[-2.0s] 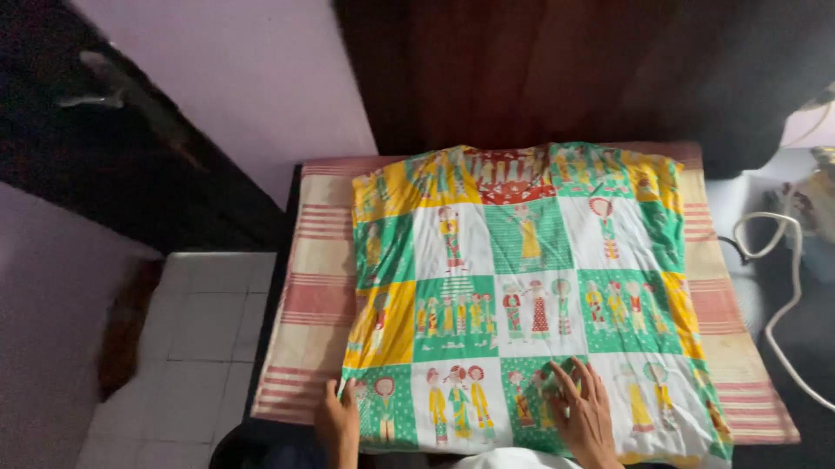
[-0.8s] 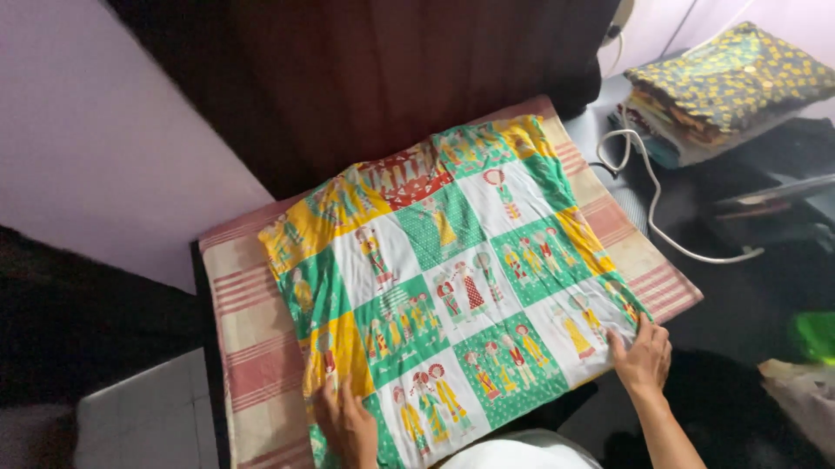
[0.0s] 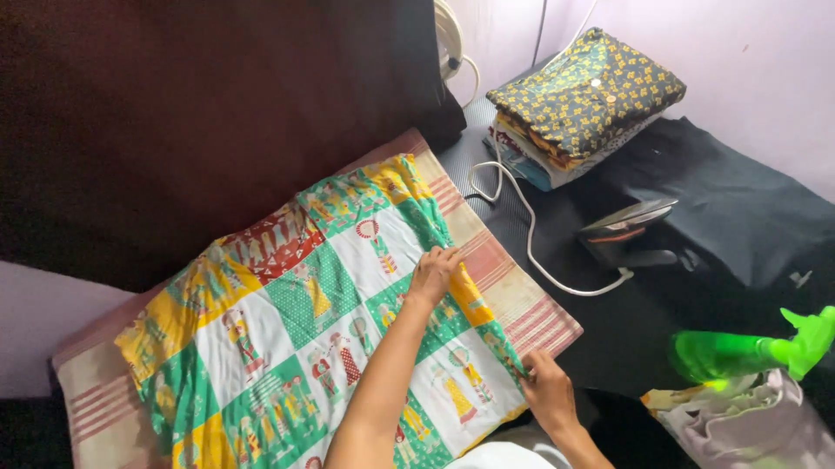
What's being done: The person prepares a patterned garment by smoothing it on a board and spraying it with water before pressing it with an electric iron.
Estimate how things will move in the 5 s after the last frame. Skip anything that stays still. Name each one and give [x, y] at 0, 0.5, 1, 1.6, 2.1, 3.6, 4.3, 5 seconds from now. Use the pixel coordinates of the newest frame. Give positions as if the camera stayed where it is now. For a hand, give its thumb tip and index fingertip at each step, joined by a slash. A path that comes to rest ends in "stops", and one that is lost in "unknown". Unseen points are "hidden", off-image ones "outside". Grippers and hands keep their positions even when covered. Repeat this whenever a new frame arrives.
green, yellow and white patterned garment: [330, 341] [349, 336] [350, 336] [345, 336] stops
left hand: [454, 267]/[462, 256] [458, 259]/[472, 249] [469, 264]/[473, 259] [467, 257]/[472, 259] [463, 260]/[467, 261] [474, 283]/[472, 270] [472, 276]/[475, 273] [485, 274]/[496, 270]
right hand: [523, 380]/[527, 372] [523, 371]/[516, 364] [528, 374]/[525, 362] [512, 397]/[502, 381] [524, 391]/[530, 383] [532, 408]/[534, 401] [522, 402]/[523, 396] [552, 381]/[554, 381]

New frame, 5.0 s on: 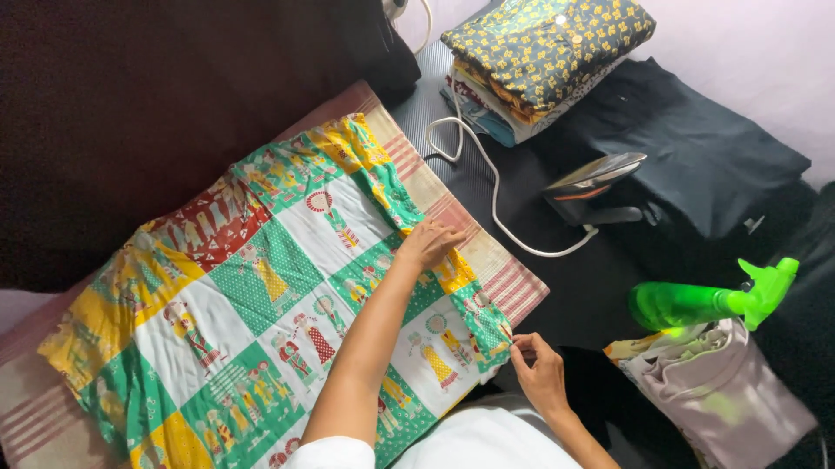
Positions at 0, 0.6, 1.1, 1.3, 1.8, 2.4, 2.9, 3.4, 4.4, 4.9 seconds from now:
left hand: [443, 242]/[454, 237] [445, 240]/[457, 242] [446, 249]/[459, 241] [419, 273]/[428, 254] [390, 324]/[384, 299] [388, 323]/[385, 299] [385, 320]/[381, 295] [384, 320]/[379, 295] [376, 314]/[368, 292] [216, 370]/[202, 360]
right hand: [512, 350]/[514, 350] [528, 339]/[530, 331] [495, 324]/[502, 307] [497, 314]/[498, 310] [474, 302]/[472, 294] [465, 281]/[466, 268] [450, 243]/[455, 245] [431, 225]/[430, 215] [406, 199]/[409, 191] [405, 212]/[395, 195]

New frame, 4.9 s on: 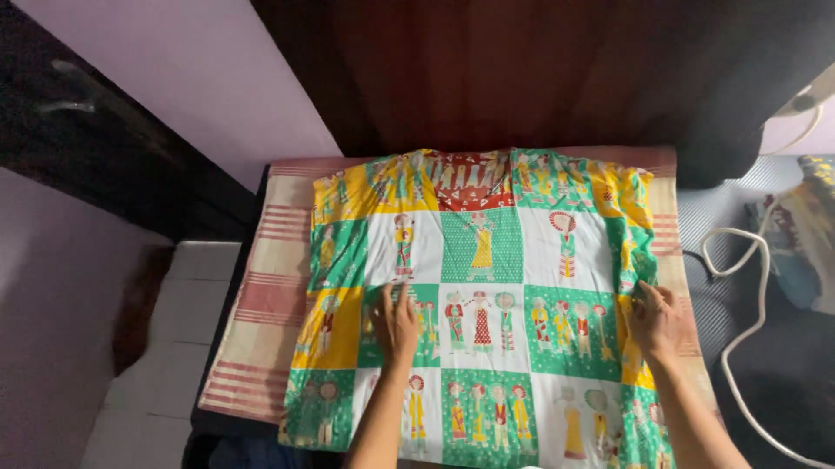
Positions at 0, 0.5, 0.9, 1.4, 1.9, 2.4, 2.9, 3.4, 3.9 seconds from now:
left hand: [409, 302]/[406, 286] [322, 284]/[312, 282] [319, 284]/[314, 280] [308, 278]/[305, 282] [302, 277]/[295, 282] [299, 281]/[293, 282] [301, 282]/[294, 282] [306, 317]/[295, 326] [287, 329]/[283, 327]
right hand: [636, 305]/[640, 284] [606, 328]/[617, 304] [542, 346]/[557, 324] [545, 349]/[561, 326] [543, 351]/[561, 329] [545, 355]/[561, 330] [544, 352]/[560, 329] [541, 344]/[555, 321] [543, 339]/[561, 314]

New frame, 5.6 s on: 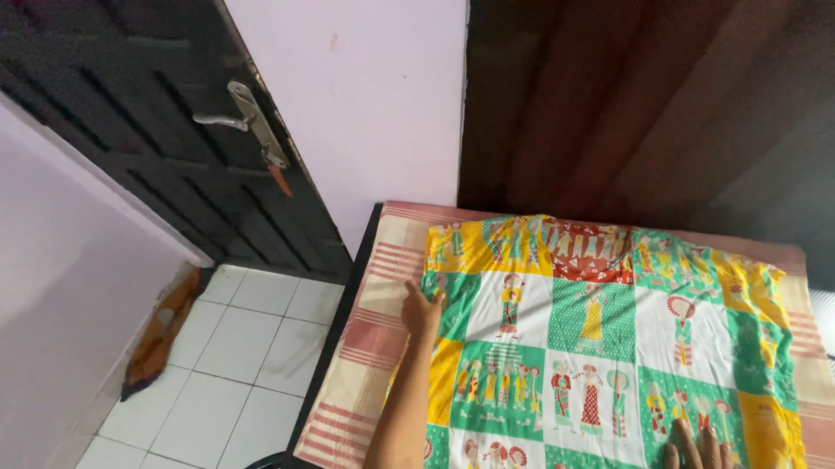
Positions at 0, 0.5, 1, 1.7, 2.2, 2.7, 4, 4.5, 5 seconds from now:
left hand: [443, 292]/[412, 283] [435, 255]/[425, 239] [434, 248]/[428, 221] [449, 383]/[435, 351] [452, 381]/[441, 351] [442, 375]/[443, 370] [569, 466]/[586, 433] outside/[593, 446] [571, 465]/[581, 434]

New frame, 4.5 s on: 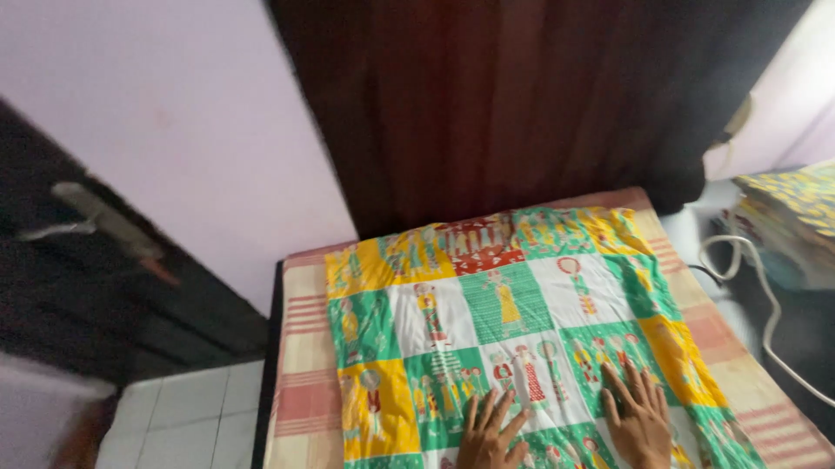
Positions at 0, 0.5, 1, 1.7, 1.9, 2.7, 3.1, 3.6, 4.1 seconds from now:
left hand: [523, 444]/[527, 413] [509, 439]/[510, 407] [507, 439]/[508, 406] [508, 438]/[509, 405] stops

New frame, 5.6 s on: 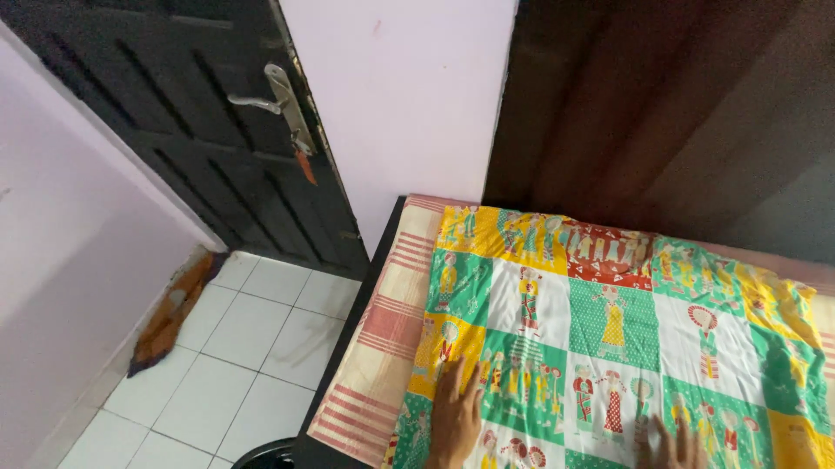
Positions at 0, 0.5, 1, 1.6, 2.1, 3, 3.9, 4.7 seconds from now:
green, yellow and white patterned garment: [609, 375] [605, 368] [608, 371] [606, 372] [611, 365] [618, 380] [626, 383] [616, 392]
left hand: [483, 391]/[481, 364] [421, 402]/[404, 405] [396, 393]/[383, 396] [424, 350]/[407, 348] [457, 270]/[456, 244] [470, 237]/[466, 213] [577, 386]/[574, 351] outside
right hand: [616, 433]/[638, 411] [550, 419]/[554, 387] [551, 420]/[558, 387] [551, 422]/[554, 386] [554, 420]/[561, 388] [563, 434]/[565, 405] [622, 463]/[627, 432] outside

